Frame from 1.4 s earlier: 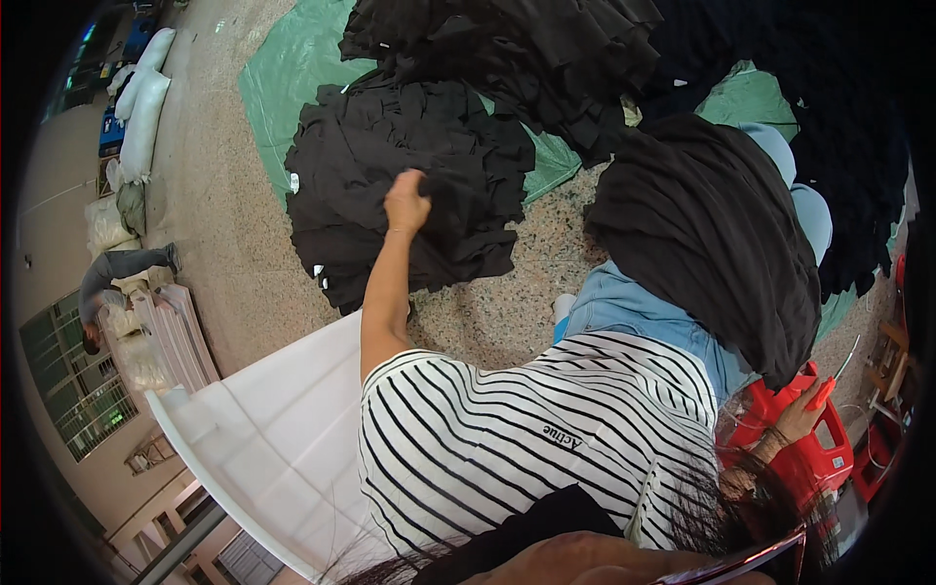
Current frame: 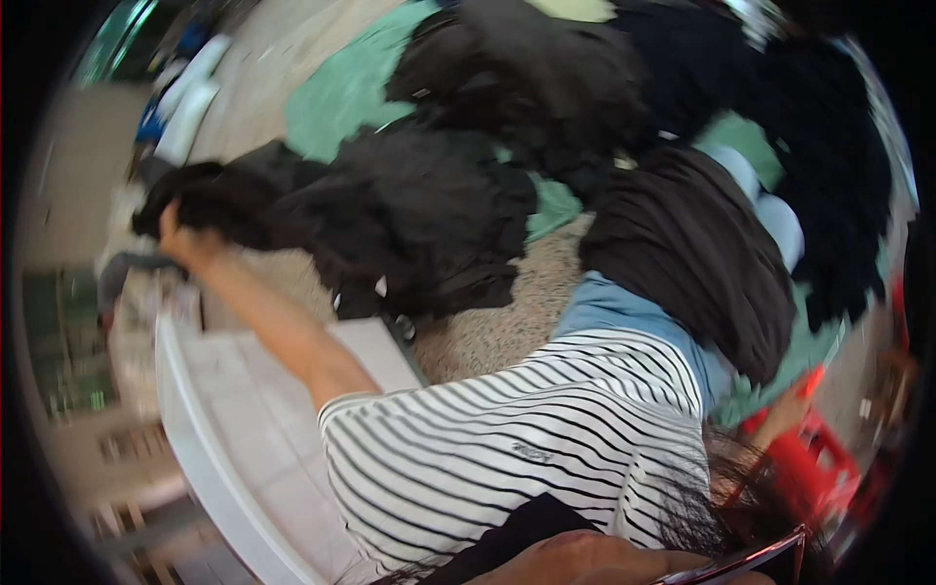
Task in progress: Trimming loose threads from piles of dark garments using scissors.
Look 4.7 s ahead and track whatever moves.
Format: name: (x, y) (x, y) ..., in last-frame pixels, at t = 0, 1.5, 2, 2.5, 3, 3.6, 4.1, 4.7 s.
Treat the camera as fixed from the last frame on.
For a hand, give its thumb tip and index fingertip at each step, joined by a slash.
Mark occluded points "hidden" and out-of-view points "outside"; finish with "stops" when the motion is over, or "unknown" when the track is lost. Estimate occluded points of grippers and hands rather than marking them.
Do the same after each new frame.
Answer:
orange-handled thread trimmer: (812, 382) (815, 340) hidden hidden (836, 323) (763, 380) (756, 376) (777, 382)
dark gray buttoned garment: (241, 197) (729, 245) (771, 285) (838, 356) (766, 270) (745, 262) (733, 258) (746, 267)
left hand: (171, 209)/(173, 194) (670, 286)/(693, 253) (725, 301)/(766, 259) (719, 219)/(717, 185) (772, 243)/(785, 244) (731, 274)/(748, 277) (728, 264)/(735, 258) (748, 267)/(752, 263)
right hand: (805, 369)/(815, 371) (796, 339)/(818, 332) unknown

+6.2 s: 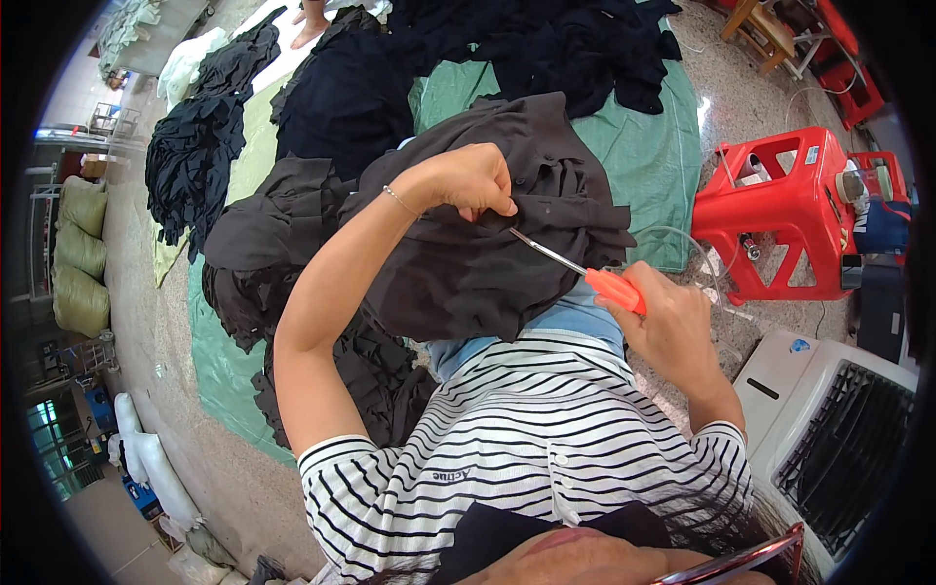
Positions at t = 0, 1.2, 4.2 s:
orange-handled thread trimmer: (600, 281) (640, 280) (554, 150)
dark gray buttoned garment: (490, 227) (494, 217) (102, 324)
left hand: (513, 212)/(497, 213) (537, 202)/(537, 209) unknown
right hand: (602, 304)/(632, 290) (636, 301)/(669, 297) (549, 165)/(568, 153)

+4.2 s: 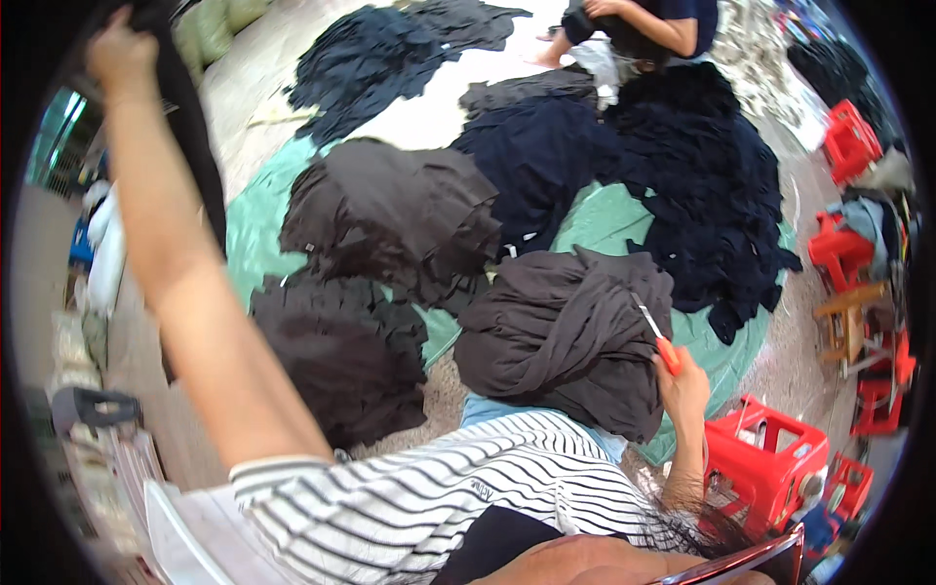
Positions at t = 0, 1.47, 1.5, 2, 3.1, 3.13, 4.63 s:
orange-handled thread trimmer: (663, 347) (699, 389) (699, 387) (679, 388) hidden hidden hidden
dark gray buttoned garment: (187, 132) (411, 224) (411, 224) (411, 224) hidden hidden hidden
dark gray garment: (563, 329) (580, 335) (578, 337) (543, 363) (472, 346) stops
bundle of dark gray garments: (392, 212) (392, 212) (392, 212) (392, 212) (360, 206) (356, 211) (369, 141)
right hand: (653, 355)/(667, 354) (686, 394)/(699, 387) (687, 391)/(701, 384) (670, 406)/(694, 368) (412, 203)/(449, 182) (396, 219)/(437, 198) (350, 107)/(350, 94)

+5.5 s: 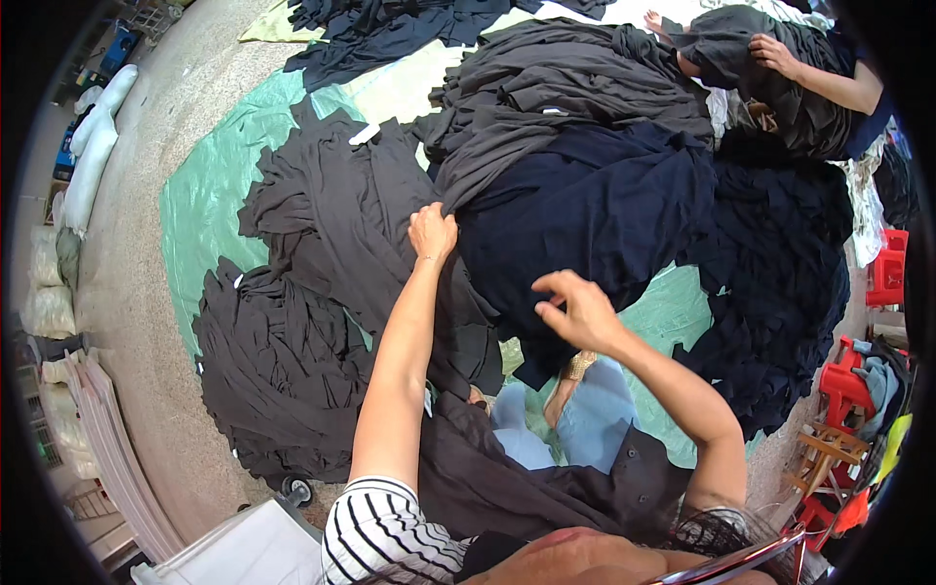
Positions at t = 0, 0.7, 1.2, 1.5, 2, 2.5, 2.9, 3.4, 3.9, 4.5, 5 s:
dark gray garment: (461, 175) (193, 427) (435, 74) (577, 50) (577, 50) hidden hidden hidden hidden hidden hidden
bundle of dark gray garments: (344, 205) (344, 205) (344, 205) (344, 205) (347, 231) (358, 237) (358, 243) (329, 250) (357, 220) (327, 108) (551, 100)
left hand: (451, 216)/(439, 203) (175, 533)/(107, 463) (372, 360)/(376, 357) (378, 333)/(354, 342) (381, 311)/(383, 305) (359, 330)/(361, 324) (370, 311)/(373, 313) (247, 282)/(274, 256) (367, 296)/(376, 287) (283, 19)/(302, 5) (500, 231)/(490, 200)
right hand: (542, 308)/(540, 287) (206, 426)/(180, 379) unknown

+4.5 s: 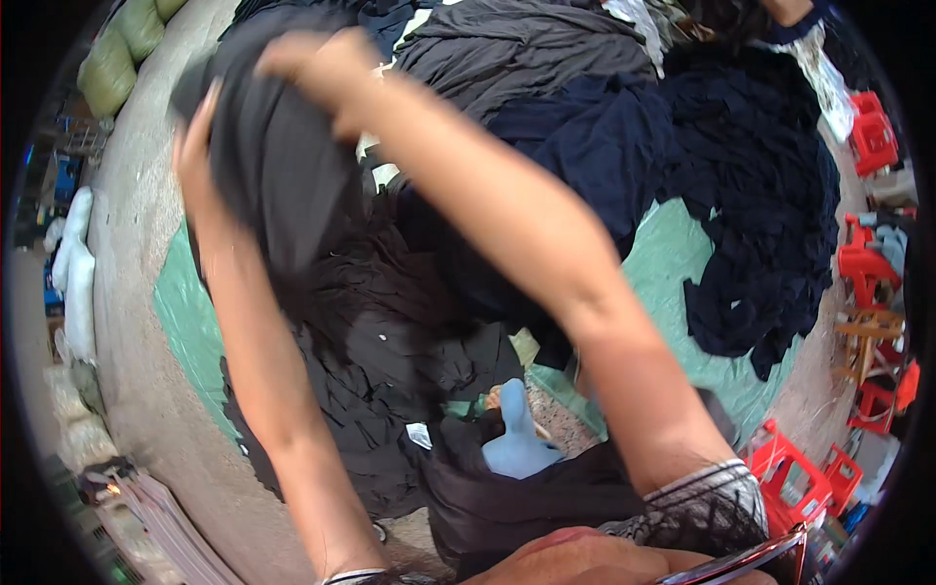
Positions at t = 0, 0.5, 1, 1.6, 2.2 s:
bundle of dark gray garments: (285, 161) (500, 85) stops
bundle of dark gray garments: (395, 314) (395, 314) (395, 314) (321, 311) (324, 316)
left hand: (205, 101)/(220, 80) (484, 232)/(465, 205) (416, 357)/(388, 374) (417, 364)/(412, 354) (376, 378)/(396, 370)
right hand: (258, 75)/(276, 72) (623, 143)/(631, 127) (433, 319)/(423, 288) (424, 354)/(434, 338) (405, 378)/(434, 336)

